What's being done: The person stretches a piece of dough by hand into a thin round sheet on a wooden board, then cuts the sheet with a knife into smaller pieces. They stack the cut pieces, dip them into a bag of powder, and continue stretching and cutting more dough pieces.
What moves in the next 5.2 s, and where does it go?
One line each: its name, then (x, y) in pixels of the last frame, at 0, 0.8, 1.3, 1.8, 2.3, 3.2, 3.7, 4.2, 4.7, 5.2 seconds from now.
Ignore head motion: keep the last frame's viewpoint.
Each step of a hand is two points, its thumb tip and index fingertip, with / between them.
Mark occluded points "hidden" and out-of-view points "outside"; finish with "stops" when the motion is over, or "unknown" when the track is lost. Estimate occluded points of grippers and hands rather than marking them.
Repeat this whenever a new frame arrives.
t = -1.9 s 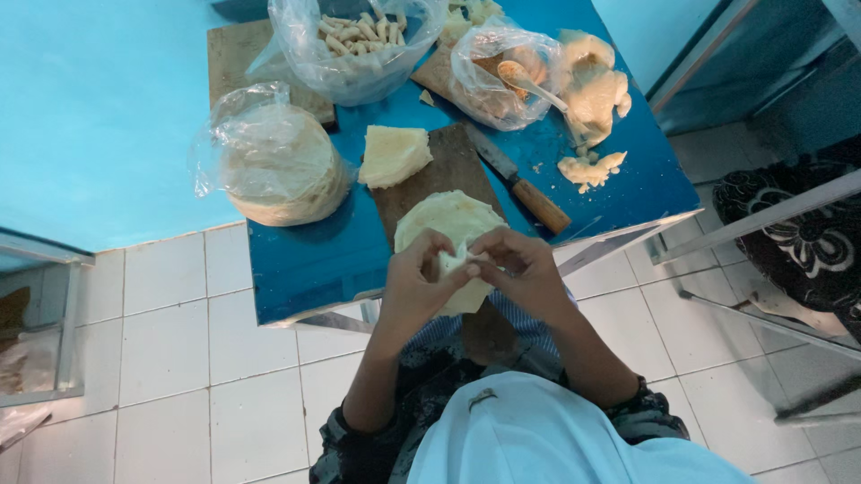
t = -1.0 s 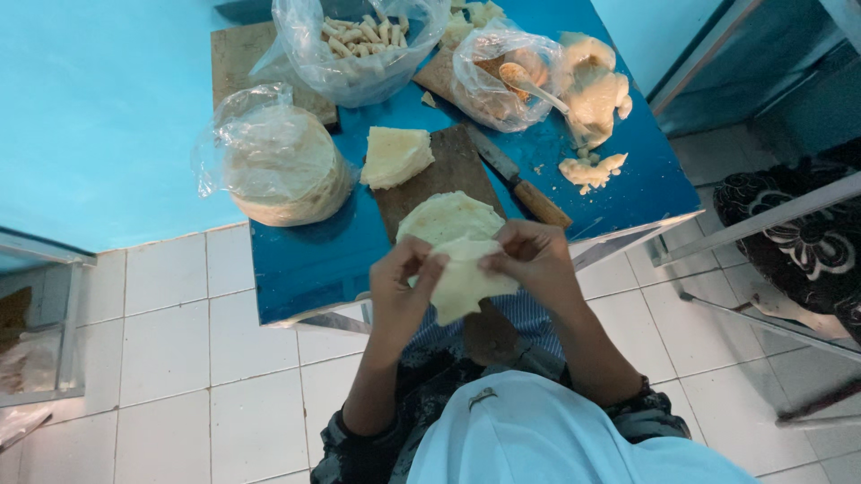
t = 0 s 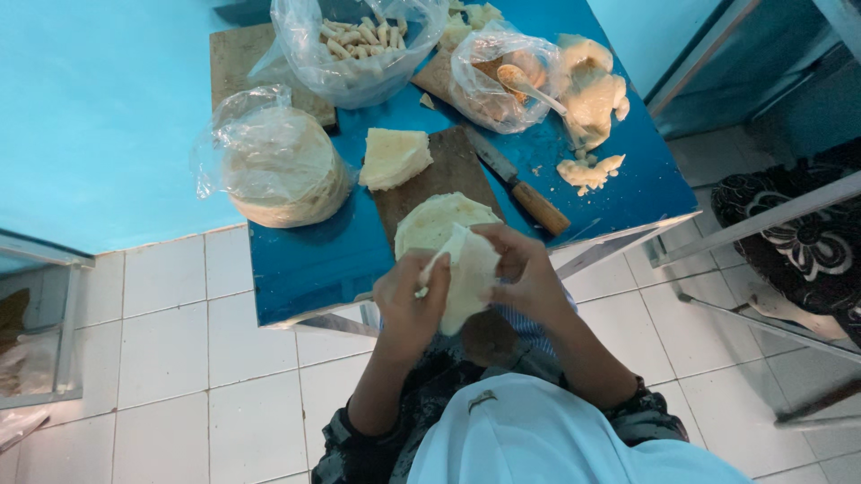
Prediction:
thin round dough sheet: (444, 273) (387, 248) (342, 256) (347, 257) (347, 257) (347, 257) (347, 257) (356, 253) (446, 268) (457, 236)
thin round dough sheet: (470, 276) (469, 251) (537, 244) (575, 243) (579, 243) (492, 304) (447, 214) (445, 217) (445, 217) hidden
small stack of round dough sheets: (444, 221) (444, 221) (444, 221) (444, 221) (414, 199) (267, 148) stops
left hand: (446, 261)/(437, 264) (342, 228)/(345, 238) (334, 218)/(336, 228) (445, 330)/(441, 262) (368, 179)/(371, 173) (477, 280)/(477, 255) (422, 248)/(430, 235) (335, 240)/(304, 234) (429, 264)/(419, 252) (427, 198)/(418, 184)
right hand: (481, 297)/(473, 236) (505, 235)/(502, 231) (571, 226)/(564, 216) (615, 223)/(603, 215) (615, 223)/(606, 212) (519, 265)/(506, 250) (488, 250)/(470, 241) (506, 275)/(491, 251) (450, 302)/(432, 230) (468, 207)/(471, 194)

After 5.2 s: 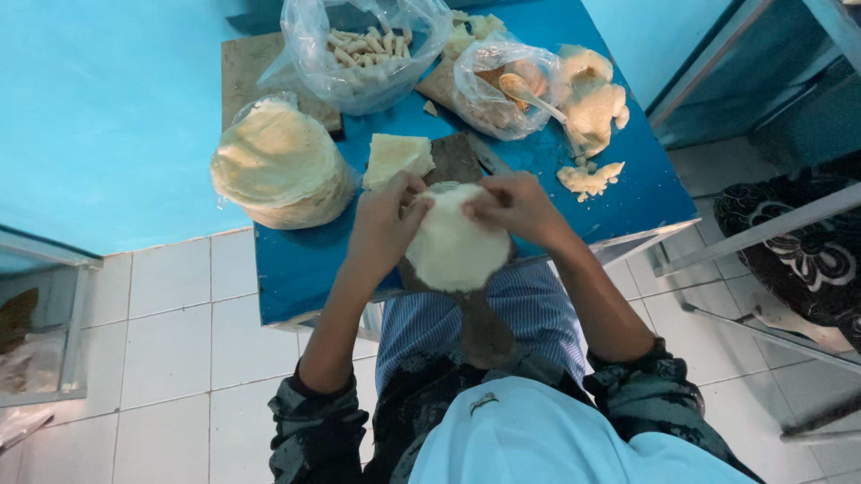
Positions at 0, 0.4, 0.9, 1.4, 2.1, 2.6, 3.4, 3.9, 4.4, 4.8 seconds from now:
thin round dough sheet: (457, 239) (447, 232) (446, 226) (446, 226) (446, 226) hidden hidden hidden hidden hidden
small stack of round dough sheets: (273, 153) (273, 153) (273, 153) (273, 153) (273, 153) (273, 153) (273, 153) (274, 149) (426, 243) (458, 246)
thin round dough sheet: hidden hidden hidden hidden (455, 304) (445, 220) stops
left hand: (429, 203)/(421, 189) (404, 201)/(394, 193) (313, 176)/(307, 171) (310, 167)/(307, 161) (440, 297)/(441, 268) (422, 256)/(427, 246) (298, 177)/(296, 174) (313, 164)/(301, 160) (415, 251)/(414, 244) (480, 285)/(461, 263)
right hand: (470, 213)/(473, 200) (474, 208)/(478, 160) (501, 229)/(504, 194) (503, 234)/(504, 205) (477, 277)/(462, 241) (488, 244)/(485, 243) (499, 278)/(490, 262) (481, 267)/(469, 257) (463, 262)/(455, 211) (501, 260)/(499, 261)

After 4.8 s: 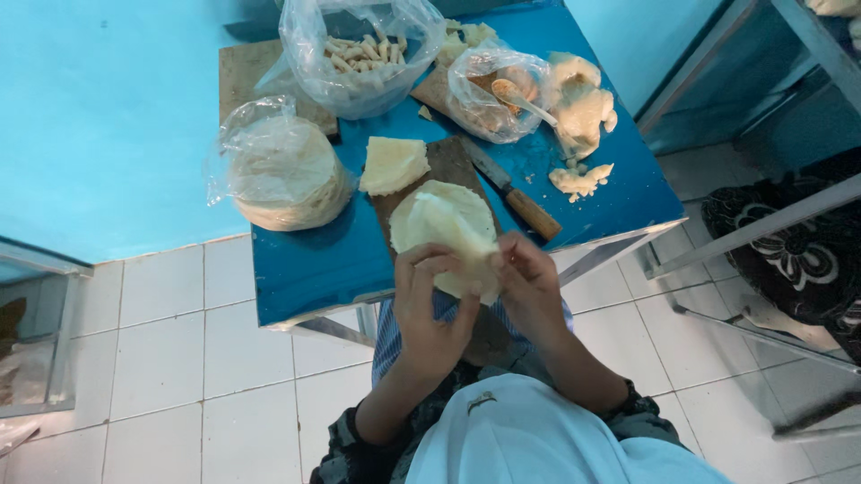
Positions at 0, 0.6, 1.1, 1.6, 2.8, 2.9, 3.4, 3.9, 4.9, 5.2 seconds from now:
small stack of round dough sheets: (455, 245) (444, 259) (475, 259) (551, 316) (539, 303) (542, 300) (496, 267) (518, 293) stops
thin round dough sheet: hidden hidden (402, 268) (398, 291) (506, 294) (501, 289) (454, 292) (438, 271) (458, 312) (421, 291)
thin round dough sheet: hidden hidden hidden hidden hidden hidden hidden (462, 269) (471, 301) (481, 278)
left hand: (476, 286)/(457, 264) (452, 286)/(449, 278) (356, 279)/(364, 272) (362, 276)/(369, 262) (464, 291)/(457, 279) (460, 301)/(458, 290) (446, 277)/(445, 271) (394, 272)/(404, 263) (445, 285)/(438, 297) (372, 266)/(381, 288)
right hand: (496, 262)/(493, 262) (485, 282)/(490, 280) (539, 234)/(529, 228) (536, 256)/(520, 233) (510, 271)/(502, 262) (512, 263)/(504, 254) (469, 289)/(473, 261) (496, 256)/(497, 256) (479, 290)/(490, 281) (513, 264)/(527, 270)

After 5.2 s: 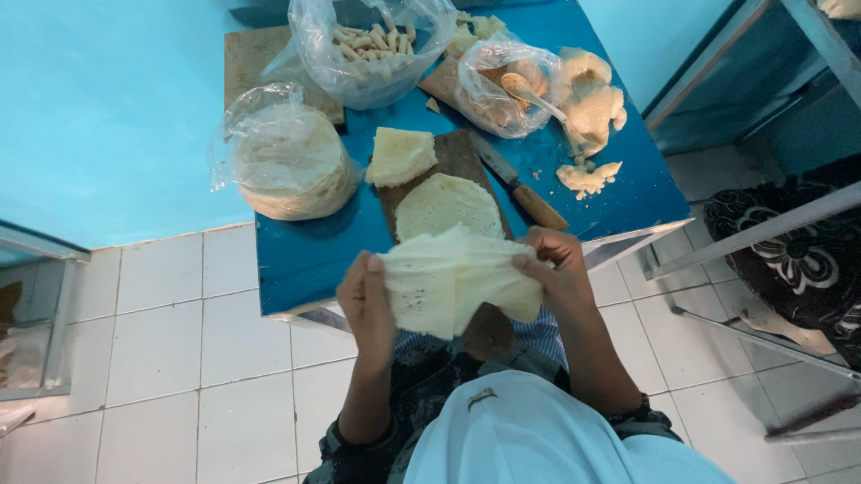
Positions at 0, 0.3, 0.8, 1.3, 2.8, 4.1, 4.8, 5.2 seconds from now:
small stack of round dough sheets: (521, 296) (529, 290) (561, 276) (545, 293) (537, 259) (516, 187) (523, 239) (487, 289)
thin round dough sheet: (424, 285) (369, 278) (342, 236) (348, 249) (365, 229) (450, 161) (446, 224) (450, 217)
thin round dough sheet: (484, 273) (484, 258) (533, 265) (476, 282) (447, 226) (447, 226) hidden hidden
left hand: (375, 258)/(384, 281) (299, 249)/(317, 265) (369, 222)/(348, 228) (456, 276)/(447, 262) (368, 252)/(365, 245) (404, 192)/(402, 179) (394, 265)/(405, 242) (490, 272)/(486, 257)
right hand: (516, 260)/(529, 267) (540, 245)/(552, 253) (546, 246)/(561, 249) (511, 287)/(518, 256) (496, 231)/(492, 190) (503, 176)/(499, 167) (500, 255)/(490, 215) (516, 266)/(517, 211)

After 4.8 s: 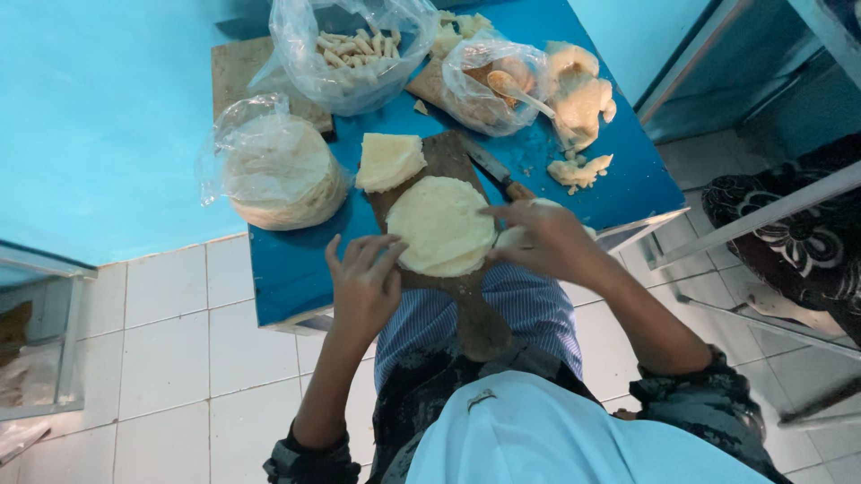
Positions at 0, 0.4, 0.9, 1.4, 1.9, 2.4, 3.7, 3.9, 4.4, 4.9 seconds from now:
small stack of round dough sheets: (519, 237) (484, 289) (504, 266) (481, 273) (489, 280) (478, 280) (520, 279) (533, 292) (551, 257) (565, 231)
thin round dough sheet: hidden hidden hidden hidden (476, 277) (465, 277) (476, 305) (467, 291) (439, 180) (438, 225)
left hand: (392, 269)/(402, 245) (486, 272)/(482, 257) (462, 279)/(466, 271) (473, 285)/(481, 288) (453, 276)/(465, 279) (450, 278)/(458, 270) (472, 277)/(459, 270) (475, 302)/(469, 266) (401, 212)/(404, 201) (401, 261)/(409, 254)
right hand: (497, 253)/(485, 213) (512, 264)/(510, 210) (508, 277)/(505, 267) (481, 311)/(498, 276) (513, 261)/(513, 260) (517, 259)/(517, 261) (490, 302)/(486, 259) (510, 282)/(503, 267) (489, 194)/(481, 184) (480, 261)/(472, 239)

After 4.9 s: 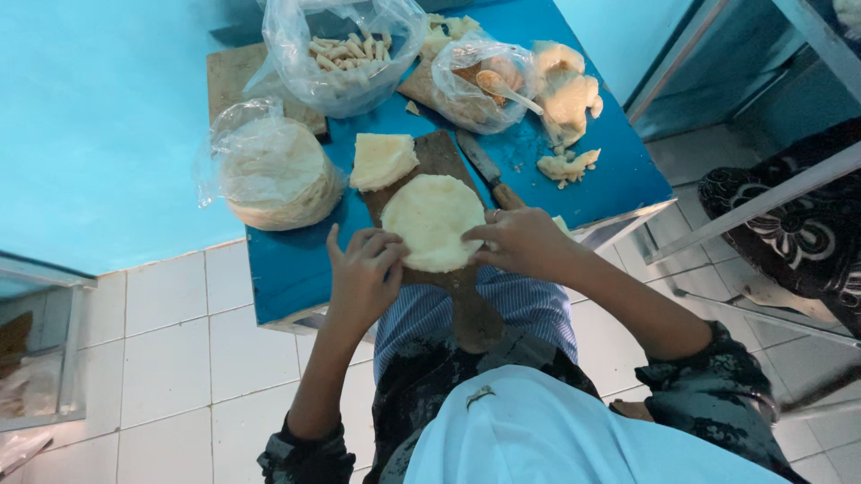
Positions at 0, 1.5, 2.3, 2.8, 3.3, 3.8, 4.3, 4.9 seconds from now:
small stack of round dough sheets: (558, 226) (488, 278) hidden hidden hidden hidden hidden hidden
thin round dough sheet: hidden hidden (465, 263) (360, 258) (333, 250) (333, 250) (333, 250) (345, 250)
thin round dough sheet: hidden hidden (494, 259) (540, 250) (482, 289) (438, 238) (437, 226) (431, 224)
left hand: (398, 260)/(405, 252) (484, 271)/(473, 261) (423, 252)/(430, 247) (301, 246)/(314, 237) (451, 288)/(447, 241) (411, 240)/(399, 238) (398, 203)/(397, 189) (338, 238)/(328, 229)
right hand: (476, 258)/(467, 237) (505, 269)/(516, 223) (545, 246)/(554, 218) (592, 225)/(601, 200) (494, 269)/(484, 246) (483, 221)/(477, 196) (450, 202)/(448, 154) (458, 251)/(435, 196)

